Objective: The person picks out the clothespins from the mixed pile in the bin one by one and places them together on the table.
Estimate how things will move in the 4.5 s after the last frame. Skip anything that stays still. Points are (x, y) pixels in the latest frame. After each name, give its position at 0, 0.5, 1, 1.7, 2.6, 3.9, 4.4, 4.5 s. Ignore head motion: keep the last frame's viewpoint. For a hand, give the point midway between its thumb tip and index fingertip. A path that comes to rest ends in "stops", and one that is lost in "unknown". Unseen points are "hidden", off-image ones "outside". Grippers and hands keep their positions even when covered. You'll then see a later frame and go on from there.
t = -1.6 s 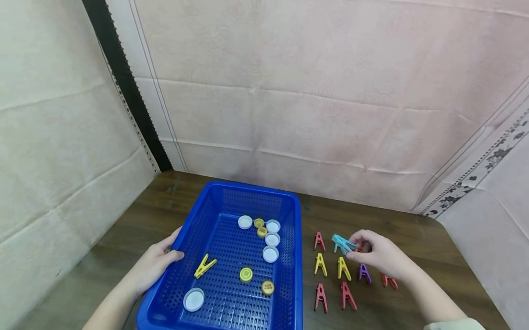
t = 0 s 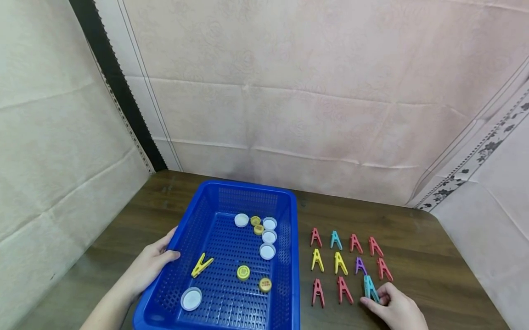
right hand: (367, 299) (362, 299) (365, 296) (359, 268) (311, 238) (259, 219) (243, 218) (241, 219)

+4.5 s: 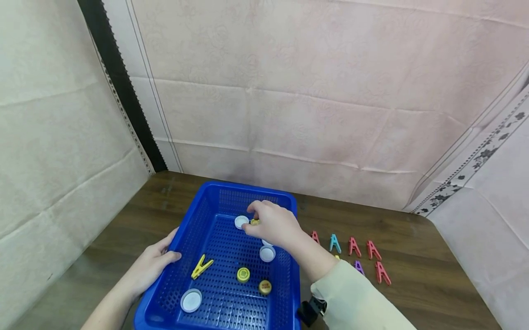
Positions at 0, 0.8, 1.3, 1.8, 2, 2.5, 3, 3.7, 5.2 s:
yellow clothespin: (200, 268) (200, 268) (200, 268) (200, 268) (200, 268) (200, 268) (201, 269) (203, 268) (227, 245)
right hand: (242, 220) (216, 233) (210, 248) (207, 257) (204, 260) (204, 263) (201, 268) (204, 267) (229, 247)

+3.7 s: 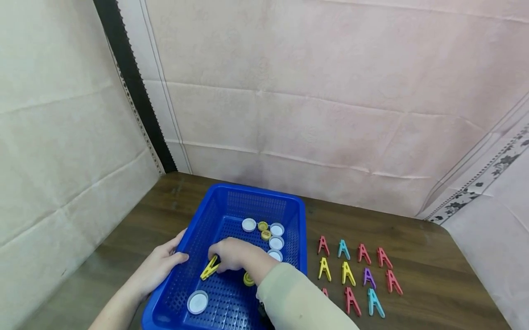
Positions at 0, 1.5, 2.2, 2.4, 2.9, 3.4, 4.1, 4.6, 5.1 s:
yellow clothespin: (210, 269) (234, 247) (269, 240) (277, 235) (301, 229) (322, 235) (349, 249) (373, 265) (386, 283)
right hand: (211, 268) (236, 248) (271, 240) (280, 235) (303, 231) (323, 237) (351, 251) (373, 268) (386, 287)

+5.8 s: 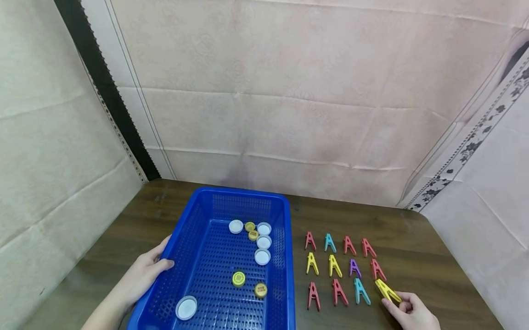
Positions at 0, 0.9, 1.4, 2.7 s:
right hand: (388, 298) (385, 302) (384, 303) (399, 272)

